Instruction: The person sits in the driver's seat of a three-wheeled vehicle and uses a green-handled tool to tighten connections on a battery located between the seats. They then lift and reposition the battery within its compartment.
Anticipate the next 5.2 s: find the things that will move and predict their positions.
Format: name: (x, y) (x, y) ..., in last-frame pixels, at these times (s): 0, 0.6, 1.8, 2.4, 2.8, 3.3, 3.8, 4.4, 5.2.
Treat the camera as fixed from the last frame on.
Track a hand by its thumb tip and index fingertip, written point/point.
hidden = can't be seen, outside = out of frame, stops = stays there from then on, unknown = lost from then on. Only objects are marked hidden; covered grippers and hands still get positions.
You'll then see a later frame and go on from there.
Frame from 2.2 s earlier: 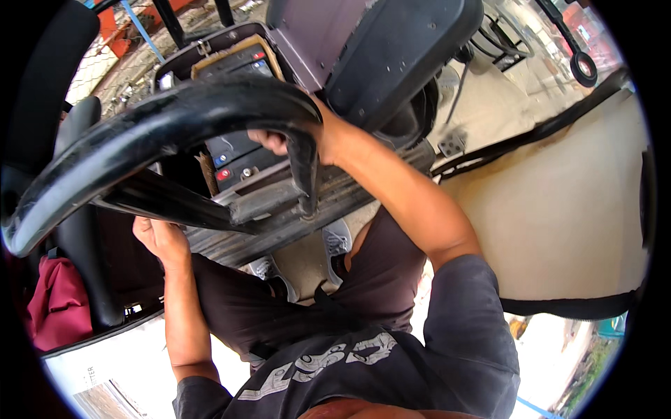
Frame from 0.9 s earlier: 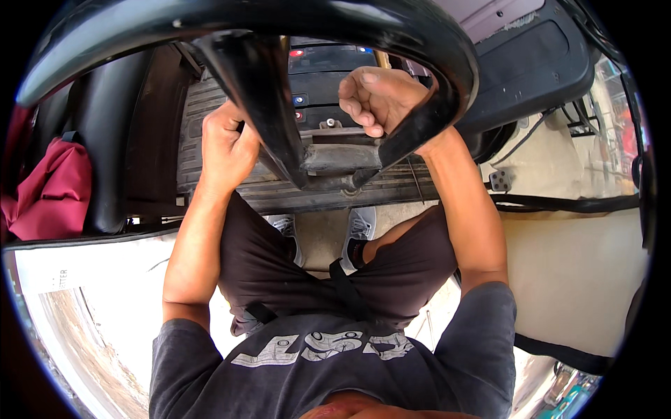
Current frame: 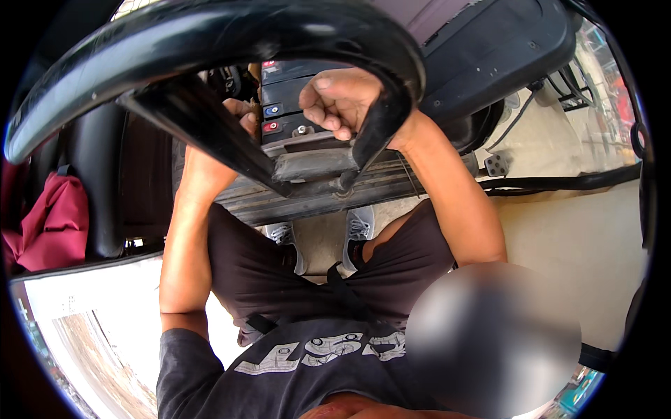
left hand: (252, 114)/(248, 114) (273, 120)/(261, 108) (291, 117)/(293, 113) (303, 129)/(307, 124) stops
right hand: (320, 82)/(309, 108) (319, 84)/(307, 106) (324, 83)/(313, 97) (326, 80)/(316, 91) (321, 81)/(320, 93) (324, 83)/(314, 93) stops

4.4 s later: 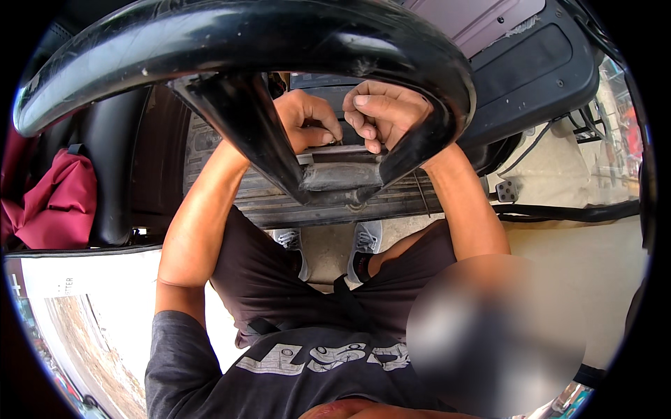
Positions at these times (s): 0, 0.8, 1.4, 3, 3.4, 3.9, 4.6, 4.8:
green-handled screwdriver: (417, 183) (417, 183) (417, 183) hidden hidden hidden (431, 204) (436, 200)
left hand: (324, 143)/(333, 136) (326, 139)/(332, 135) (322, 126)/(323, 123) (338, 134)/(339, 131) (338, 135)/(342, 131) (343, 134)/(348, 120) (341, 137)/(342, 132) (340, 140)/(341, 128)
right hand: (358, 99)/(346, 109) (359, 100)/(347, 110) (391, 91)/(386, 103) (406, 172)/(400, 146) (390, 174)/(385, 155) (397, 171)/(396, 162) (417, 192)/(416, 188) (422, 186)/(418, 179)

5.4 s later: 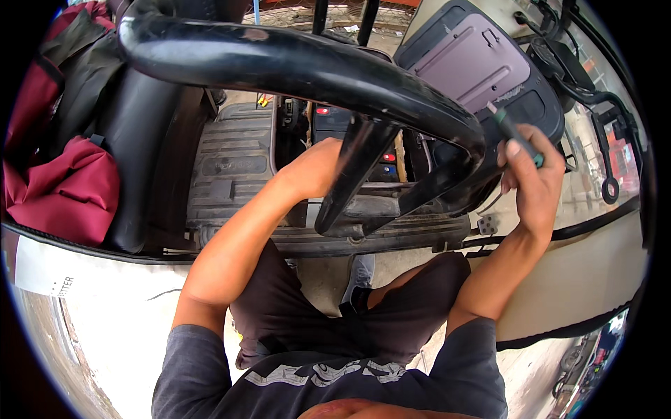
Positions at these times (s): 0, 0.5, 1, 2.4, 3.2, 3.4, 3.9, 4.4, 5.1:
green-handled screwdriver: (514, 141) (432, 90) (402, 100) (399, 114) (395, 101) (393, 104) (407, 106) hidden hidden
left hand: (363, 172)/(363, 169) (361, 162)/(363, 156) (359, 165)/(366, 160) (359, 171)/(362, 170) (364, 166)/(364, 169) (362, 166)/(360, 170) (357, 165)/(355, 166) (348, 161)/(347, 159) (339, 160)/(337, 159)
right hand: (513, 143)/(504, 138) (460, 73)/(429, 74) (422, 81)/(391, 80) (412, 89)/(383, 80) (427, 97)/(389, 64) (416, 102)/(389, 69) (439, 106)/(387, 79) (405, 61)/(368, 78) (371, 51)/(341, 78)

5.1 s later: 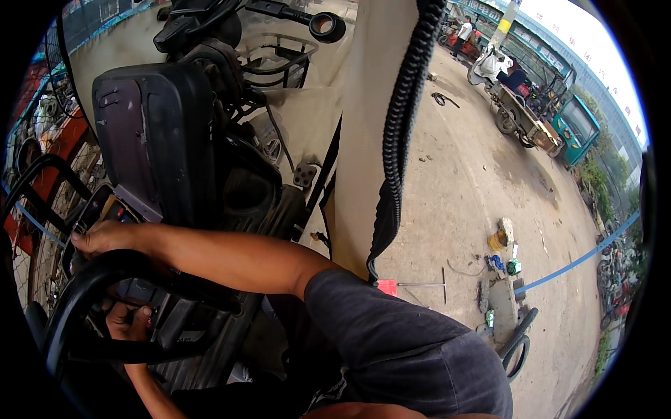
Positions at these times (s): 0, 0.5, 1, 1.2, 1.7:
right hand: (73, 232)/(85, 267) (67, 253)/(82, 279) (80, 251)/(75, 275) (79, 255)/(78, 279) (73, 244)/(83, 273)

